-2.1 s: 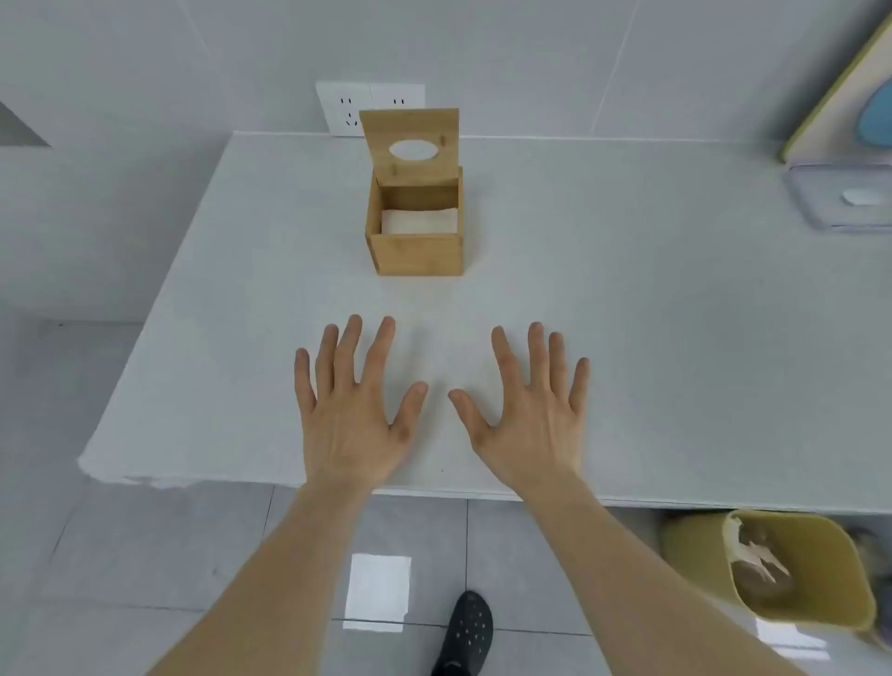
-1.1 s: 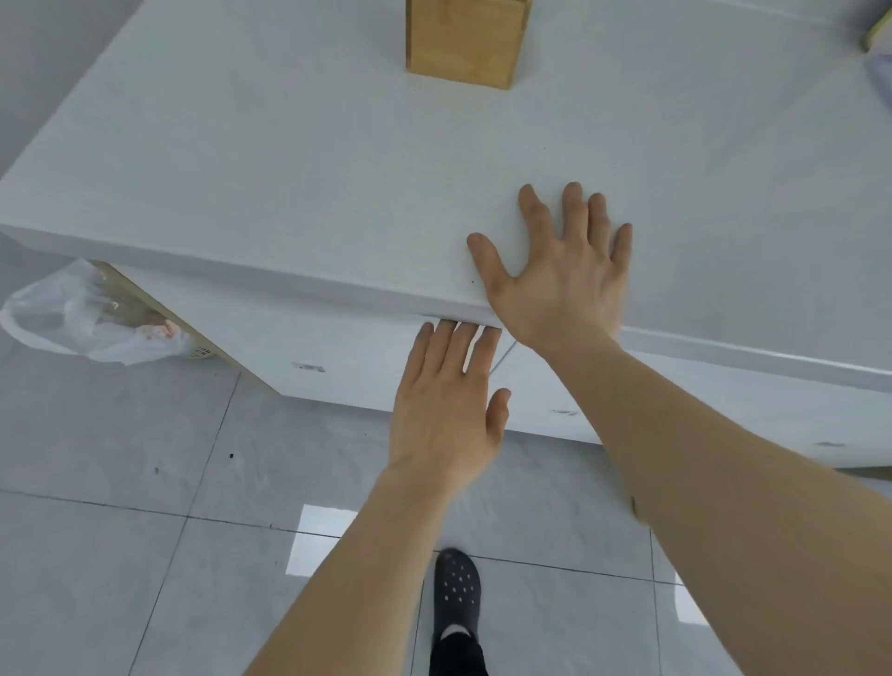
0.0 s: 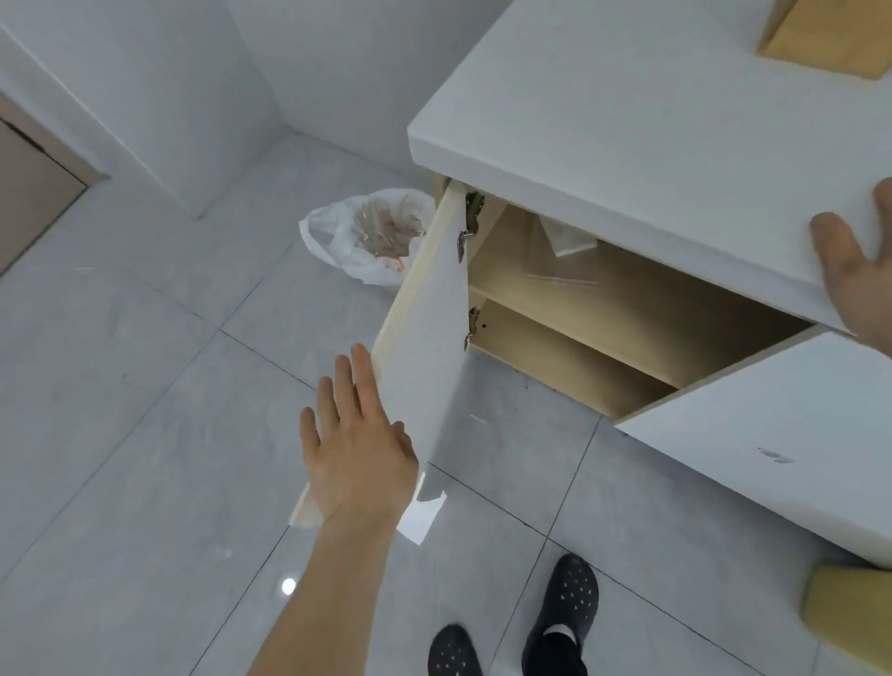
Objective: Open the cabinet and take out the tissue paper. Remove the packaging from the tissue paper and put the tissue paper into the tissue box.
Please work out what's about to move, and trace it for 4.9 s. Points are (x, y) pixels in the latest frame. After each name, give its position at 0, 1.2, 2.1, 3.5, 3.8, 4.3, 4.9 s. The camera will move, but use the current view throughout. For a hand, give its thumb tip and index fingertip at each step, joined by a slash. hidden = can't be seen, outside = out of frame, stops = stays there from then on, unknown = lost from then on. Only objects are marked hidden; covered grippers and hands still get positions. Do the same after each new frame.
white cabinet door: (415, 355) (360, 383) (360, 383) (360, 383) (360, 383) (387, 355) (550, 330)
stack of white tissue paper: (567, 238) (567, 238) (568, 233) (567, 333) (553, 296) (507, 421) (884, 221)
clear plastic zip bag: (563, 252) (563, 252) (565, 248) (563, 339) (545, 333) (574, 451) outside
left hand: (397, 423)/(348, 349) (521, 318)/(514, 305) (547, 273)/(541, 258) (536, 342)/(538, 333) (449, 292)/(432, 272) (303, 421)/(263, 401) (659, 473)/(655, 446)
right hand: (775, 262)/(836, 223) (586, 317)/(584, 309) (591, 266)/(599, 261) (576, 355)/(583, 353) (581, 346)/(602, 305) (617, 423)/(599, 365) (836, 298)/(807, 263)

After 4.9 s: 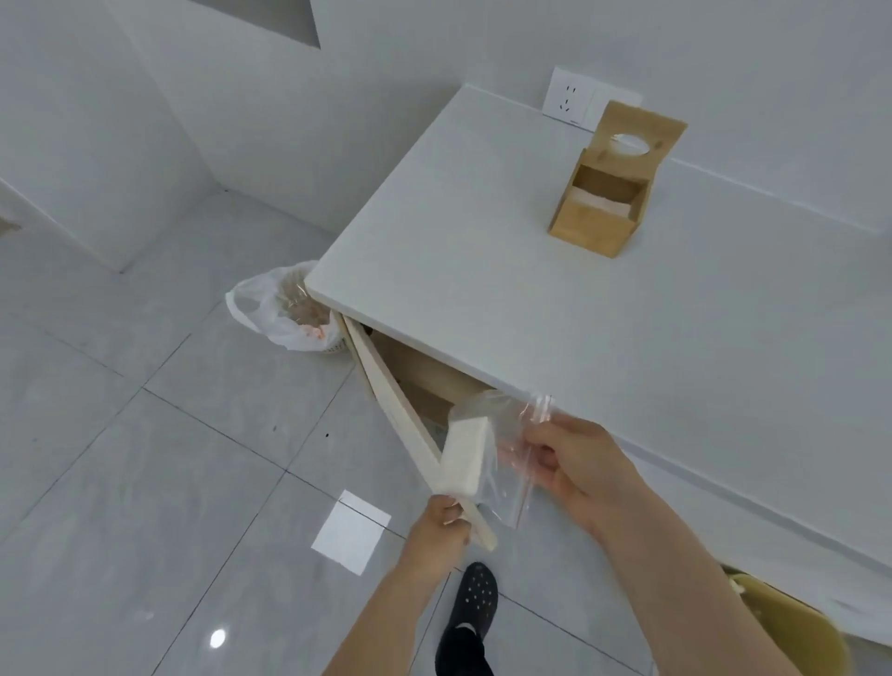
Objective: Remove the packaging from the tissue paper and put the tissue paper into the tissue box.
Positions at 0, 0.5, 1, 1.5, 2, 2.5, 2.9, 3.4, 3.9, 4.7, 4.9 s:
white cabinet door: (407, 429) (535, 411) hidden hidden hidden hidden hidden hidden hidden hidden hidden
stack of white tissue paper: (464, 454) (611, 266) (628, 126) (598, 104) (656, 113) (635, 112) (653, 128) (617, 77) (634, 30) (616, 25) (619, 14)
clear plastic zip bag: (492, 454) (623, 291) (637, 145) (600, 111) (651, 119) (630, 125) (646, 139) (639, 92) (646, 62) (631, 59) (630, 47)
left hand: (461, 534)/(467, 513) (494, 268)/(512, 278) (639, 176)/(638, 154) (605, 128)/(612, 110) (639, 130)/(659, 113) (593, 124)/(605, 118) (596, 124)/(613, 107) (601, 104)/(593, 128) (605, 77)/(605, 60) (597, 61)/(589, 58) (604, 47)/(596, 43)
right hand: (520, 443)/(508, 422) (635, 297)/(630, 282) (629, 176)/(629, 174) (600, 125)/(611, 124) (643, 109)/(644, 124) (661, 146)/(667, 131) (705, 135)/(681, 135) (715, 77)/(709, 83) (677, 122)/(669, 105) (664, 124)/(658, 101) (644, 94)/(655, 85)

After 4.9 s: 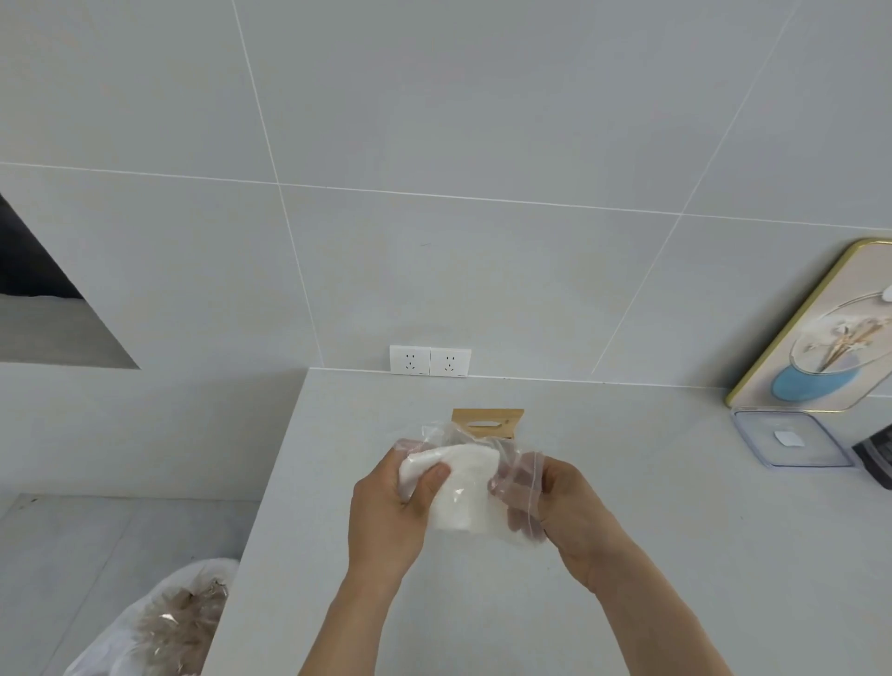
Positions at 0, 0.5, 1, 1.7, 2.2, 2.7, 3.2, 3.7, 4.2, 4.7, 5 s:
stack of white tissue paper: (453, 485) (453, 482) (482, 495) (499, 490) (489, 462) (489, 457) (484, 459) (480, 463) stops
clear plastic zip bag: (470, 484) (451, 483) (361, 511) (370, 499) stops
left hand: (443, 461)/(433, 447) (436, 481)/(430, 467) (343, 516)/(336, 501) (372, 494)/(350, 480) (471, 455)/(449, 443) (462, 454)/(461, 445) (469, 488)/(464, 462) (455, 474)/(459, 458) (453, 474)/(459, 456) (461, 479)/(460, 449) (456, 478)/(462, 464)
right hand: (493, 488)/(502, 495) (472, 482)/(467, 466) (496, 492)/(496, 484) (520, 494)/(514, 475) (510, 460)/(509, 438) (519, 458)/(522, 451) (515, 472)/(503, 457) (511, 473)/(499, 455) (516, 476)/(507, 465) (513, 472)/(504, 453) (520, 466)/(508, 454)

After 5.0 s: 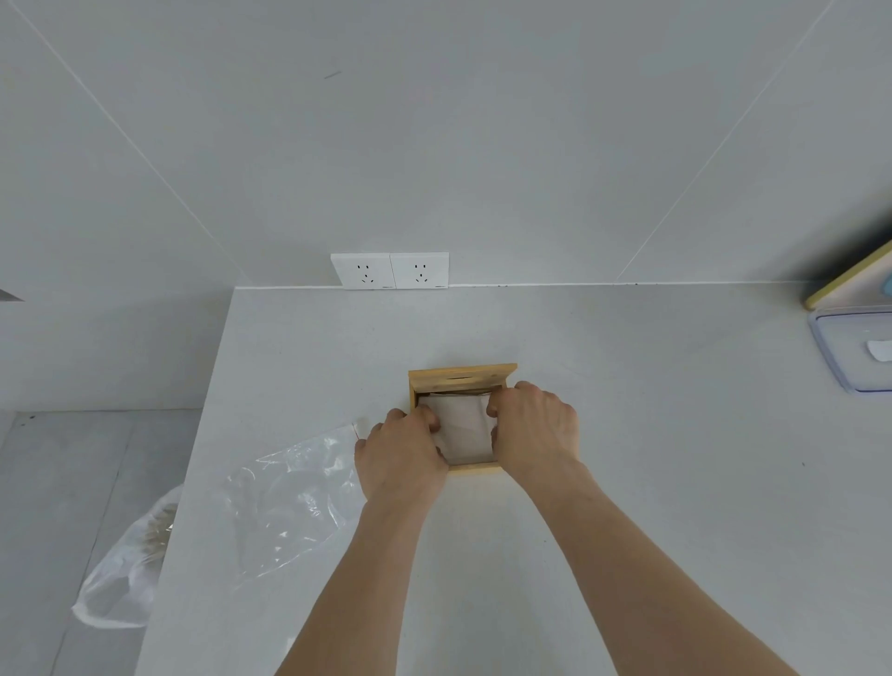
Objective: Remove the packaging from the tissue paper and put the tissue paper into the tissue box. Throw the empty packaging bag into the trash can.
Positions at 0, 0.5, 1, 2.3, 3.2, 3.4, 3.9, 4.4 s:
clear plastic zip bag: (293, 499) (293, 499) (316, 485) (194, 630) (265, 521) (199, 532) outside outside
left hand: (426, 443)/(434, 421) (407, 423)/(410, 428) (294, 466)/(291, 421) (219, 467)/(216, 462) (262, 516)/(250, 553) (200, 529)/(150, 555) outside outside
right hand: (512, 424)/(496, 407) (505, 411)/(508, 414) (396, 532)/(395, 544) (330, 551)/(326, 566) (371, 472)/(378, 488) (304, 503)/(341, 488) (110, 534)/(98, 530) (45, 566)/(33, 574)

